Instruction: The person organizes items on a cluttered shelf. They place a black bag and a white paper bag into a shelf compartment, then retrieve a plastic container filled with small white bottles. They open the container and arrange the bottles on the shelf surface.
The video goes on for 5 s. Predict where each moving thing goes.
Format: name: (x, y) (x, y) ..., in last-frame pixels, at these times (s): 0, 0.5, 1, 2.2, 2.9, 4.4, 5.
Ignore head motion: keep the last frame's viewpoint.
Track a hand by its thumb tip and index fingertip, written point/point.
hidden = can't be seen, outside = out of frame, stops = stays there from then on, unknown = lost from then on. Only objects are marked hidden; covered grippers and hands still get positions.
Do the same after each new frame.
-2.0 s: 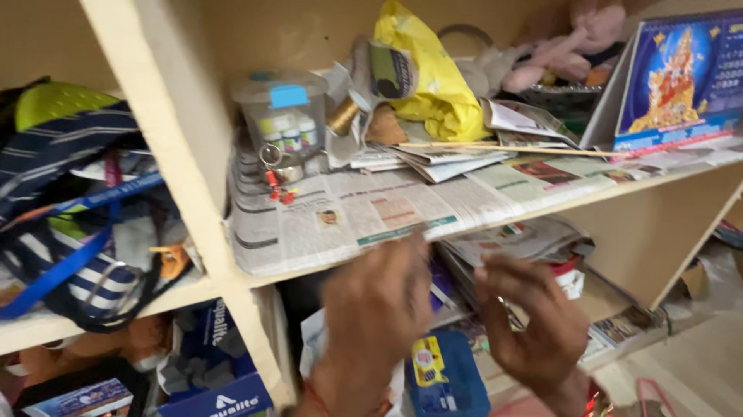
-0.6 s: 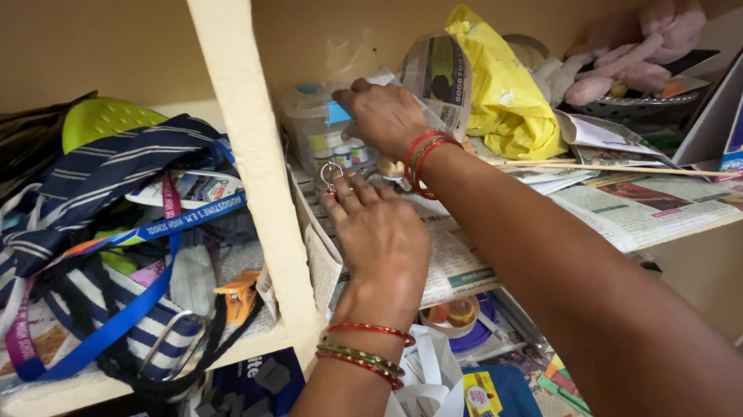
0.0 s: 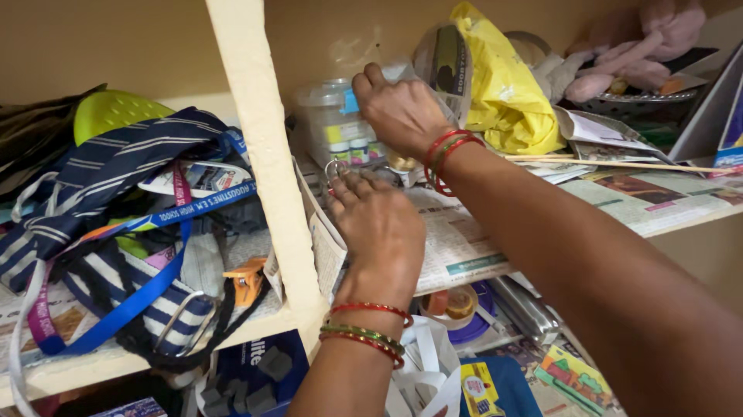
clear plastic container with blue latches holding small bottles: (342, 133) (423, 143) (492, 198) outside outside (527, 416) outside
clear lid with blue handle: (334, 93) (421, 91) (501, 136) (704, 392) outside (529, 399) outside
gold thread spool: (402, 162) (545, 181) (703, 319) outside outside outside outside
folded newspaper: (441, 74) (441, 43) (506, 67) (454, 158) (454, 158) (454, 158) hidden
left hand: (393, 198)/(359, 168) (382, 199)/(356, 175) (415, 141)/(380, 142) outside/(606, 382) outside outside outside
right hand: (384, 106)/(374, 88) (483, 114)/(504, 79) (591, 211)/(652, 124) outside outside outside outside

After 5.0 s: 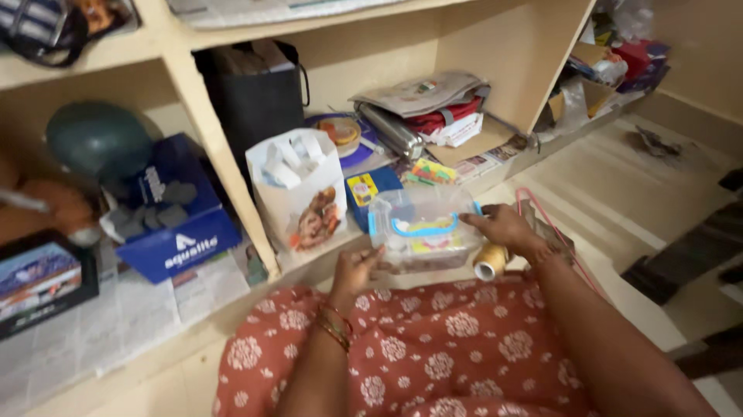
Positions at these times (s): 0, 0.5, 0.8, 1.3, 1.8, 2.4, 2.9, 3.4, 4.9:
clear plastic container with blue latches holding small bottles: (424, 235) (412, 262) (418, 278) (421, 281) stops
clear lid with blue handle: (424, 220) (411, 248) (418, 265) (421, 270) stops
gold thread spool: (491, 261) (475, 284) (472, 297) (487, 282) (494, 266) stops
small yellow box with pink label: (427, 237) (421, 267) (426, 270) (427, 273) (427, 273) hidden hidden hidden hidden
left hand: (381, 250)/(385, 253) (385, 276)/(381, 282) (396, 292)/(384, 300) (393, 289)/(370, 252) (396, 258)/(387, 217) (412, 284)/(401, 239) (415, 292)/(408, 249) (415, 280)/(404, 255) (395, 276)/(402, 261)
right hand: (467, 219)/(481, 222) (452, 249)/(463, 254) (454, 260)/(465, 259) (485, 266)/(505, 256) (496, 272)/(509, 256) (427, 290)/(429, 253) (422, 286)/(427, 250) (422, 287)/(433, 245) (428, 298)/(433, 255)

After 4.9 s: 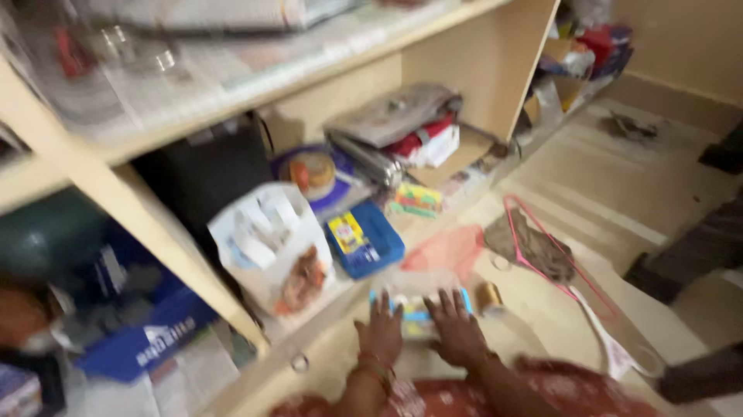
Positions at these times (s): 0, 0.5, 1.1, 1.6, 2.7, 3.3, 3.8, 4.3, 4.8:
clear plastic container with blue latches holding small bottles: (418, 310) (418, 310) (418, 310) (418, 310) (434, 345) (422, 358) (413, 361) (413, 369) (406, 378)
clear lid with blue handle: (418, 303) (418, 303) (418, 303) (418, 303) (433, 338) (421, 351) (412, 355) (408, 372) (410, 363)
small yellow box with pink label: hidden hidden hidden hidden (439, 378) (428, 384) (418, 384) (418, 384) hidden
left hand: (391, 325)/(396, 306) (389, 357)/(397, 329) outside/(421, 373) outside/(401, 378) (390, 405)/(385, 381) (405, 410)/(366, 362) (363, 371)/(357, 363) (356, 374)/(343, 354) (367, 374)/(359, 349)
right hand: (429, 346)/(428, 297) (438, 374)/(426, 322) outside/(460, 371) outside/(455, 368) (465, 367)/(479, 357) (460, 370)/(470, 354) (469, 349)/(464, 349) (421, 408)/(425, 370) (414, 415)/(407, 374)

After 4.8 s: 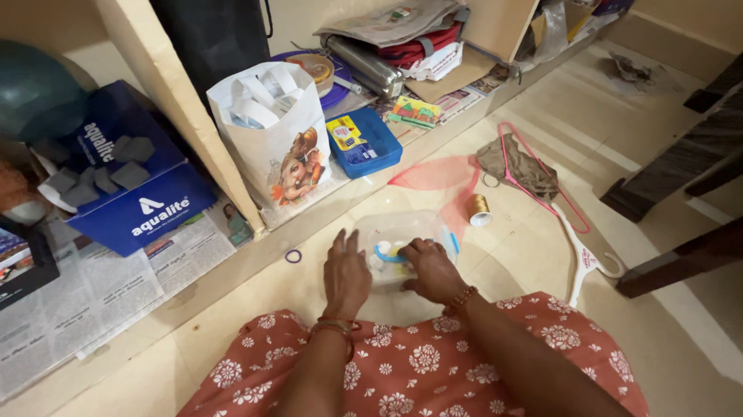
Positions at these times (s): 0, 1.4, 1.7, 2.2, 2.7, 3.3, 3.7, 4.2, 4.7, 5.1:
clear plastic container with blue latches holding small bottles: (397, 264) (412, 249) stops
clear lid with blue handle: (403, 246) (519, 259) stops
small yellow box with pink label: hidden (413, 259) (415, 259) (415, 270) (412, 266) (482, 220) (457, 236) (454, 208) stops
left hand: (362, 253)/(355, 232) (398, 263)/(389, 238) (396, 266)/(389, 250) (386, 257)/(383, 234) (384, 269)/(394, 241) (405, 260)/(400, 258) (465, 250)/(459, 240) (530, 278)/(509, 233) unknown
right hand: (404, 289)/(400, 254) (431, 259)/(432, 237) (429, 267)/(432, 231) (422, 268)/(430, 247) (420, 279)/(433, 252) (487, 226)/(507, 229) (470, 247)/(477, 247) (464, 222)/(473, 207) (405, 276)/(415, 286) (413, 309)/(408, 290)

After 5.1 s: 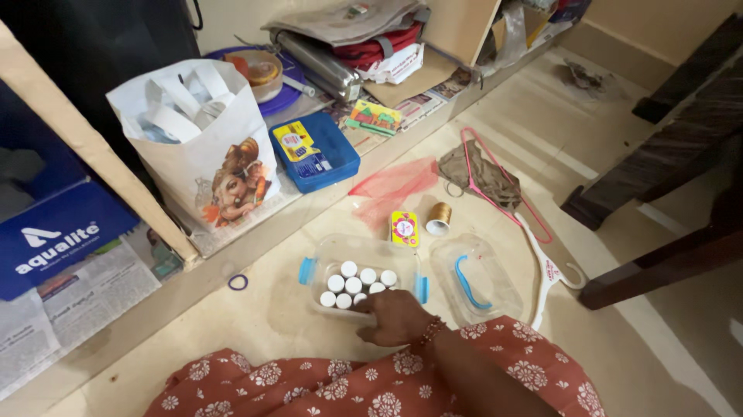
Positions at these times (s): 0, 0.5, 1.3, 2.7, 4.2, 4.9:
clear plastic container with blue latches holding small bottles: (363, 276) (376, 274) (377, 289) (349, 240) (351, 144) (325, 109)
left hand: (399, 406)/(349, 289) (335, 309)/(311, 272) (327, 320)/(337, 286) (329, 289)/(330, 263) (236, 325)/(198, 267) (324, 180)/(311, 130)
right hand: (365, 336)/(360, 313) (345, 313)/(354, 296) (379, 337)/(384, 315) (375, 278)/(374, 265) (388, 148)/(387, 149) (365, 145)/(361, 137)

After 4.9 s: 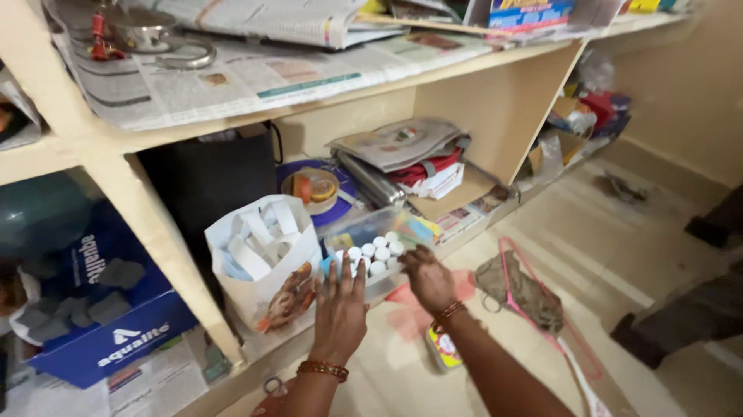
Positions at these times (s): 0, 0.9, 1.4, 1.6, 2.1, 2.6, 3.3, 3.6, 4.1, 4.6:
clear plastic container with blue latches holding small bottles: (374, 247) (378, 247) (380, 241) (387, 236) (379, 225) (364, 235) (366, 237) (362, 242) stops
blue plastic case with yellow sticker: (348, 288) (348, 288) (363, 281) (367, 278) (398, 265) (409, 256) (428, 245) (432, 235) (425, 232) (425, 232)
left hand: (367, 307)/(360, 262) (332, 304)/(332, 262) (357, 311)/(345, 279) (368, 309)/(365, 283) (387, 312)/(374, 278) (369, 267)/(371, 250) (365, 270)/(369, 267) (364, 272)/(368, 268) (360, 271)/(361, 259) (351, 277)/(348, 260)
right hand: (406, 270)/(402, 262) (411, 266)/(405, 261) (411, 260)/(402, 256) (420, 255)/(411, 251) (413, 247)/(402, 241) (401, 260)/(442, 243) (435, 260)/(430, 268) (453, 248)/(450, 254) (393, 266)/(397, 237) (372, 290)/(367, 250)

